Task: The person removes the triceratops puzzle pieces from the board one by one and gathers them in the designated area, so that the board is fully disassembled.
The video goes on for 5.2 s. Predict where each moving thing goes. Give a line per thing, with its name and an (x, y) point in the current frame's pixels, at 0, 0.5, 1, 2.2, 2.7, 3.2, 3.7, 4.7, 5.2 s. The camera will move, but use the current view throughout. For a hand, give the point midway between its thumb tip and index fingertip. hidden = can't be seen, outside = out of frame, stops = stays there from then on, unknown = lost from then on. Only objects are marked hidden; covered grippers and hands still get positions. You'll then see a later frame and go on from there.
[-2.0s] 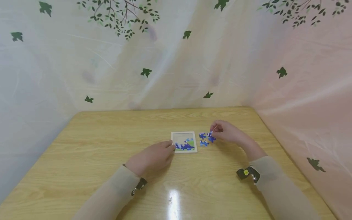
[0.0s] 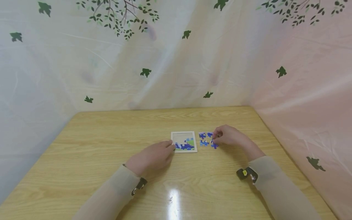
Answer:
light blue and green puzzle piece: (190, 141) (190, 141) (190, 141) (190, 141) (190, 140) (189, 139) (190, 136) (215, 136) (221, 139)
right hand: (213, 140) (202, 134) (190, 137) (189, 142) (189, 141) (189, 137) (191, 134) (217, 134) (223, 138)

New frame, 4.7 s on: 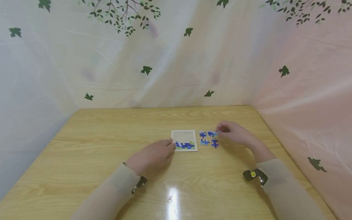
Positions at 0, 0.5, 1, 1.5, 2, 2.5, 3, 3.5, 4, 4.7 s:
light blue and green puzzle piece: (216, 135) (222, 138) (224, 142) stops
right hand: (217, 134) (224, 138) (226, 140) (225, 141) (225, 141) (222, 137) (207, 134) (181, 138) (177, 144) (179, 144)

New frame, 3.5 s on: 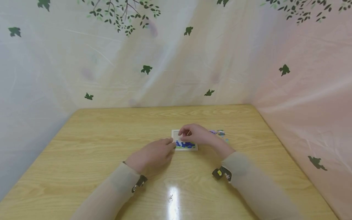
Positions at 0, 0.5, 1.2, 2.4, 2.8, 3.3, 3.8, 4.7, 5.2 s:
blue puzzle piece with green edge: (178, 144) (177, 144) (178, 144) (195, 140) (203, 145) (206, 149) (207, 150) stops
right hand: (181, 138) (178, 143) (179, 144) (197, 137) (204, 142) (206, 146) (206, 147) (206, 148) (205, 141)

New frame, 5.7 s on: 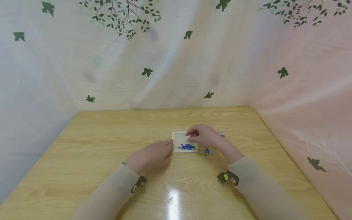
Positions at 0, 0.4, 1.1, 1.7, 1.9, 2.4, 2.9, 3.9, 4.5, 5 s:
dark blue and white puzzle piece: (185, 147) (185, 147) (183, 147) (183, 146) (183, 146) (183, 145) (189, 140) (216, 147) (217, 151) (217, 153)
right hand: (188, 138) (183, 145) (184, 147) (184, 147) (183, 146) (183, 144) (189, 139) (216, 146) (217, 150) (216, 151)

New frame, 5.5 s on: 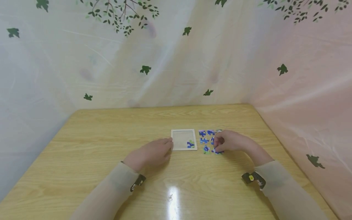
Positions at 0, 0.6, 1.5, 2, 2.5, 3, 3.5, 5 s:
right hand: (215, 148) (199, 138) (190, 143) stops

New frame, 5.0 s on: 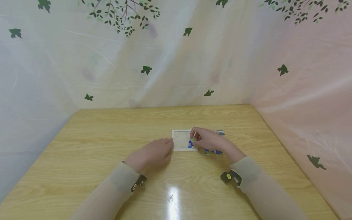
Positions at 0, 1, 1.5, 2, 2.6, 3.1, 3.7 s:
blue and green corner puzzle piece: (191, 144) (188, 141) (192, 140) (214, 137) (230, 149) (231, 151) hidden
right hand: (193, 142) (189, 139) (192, 137) (214, 136) (229, 145) (229, 148) unknown

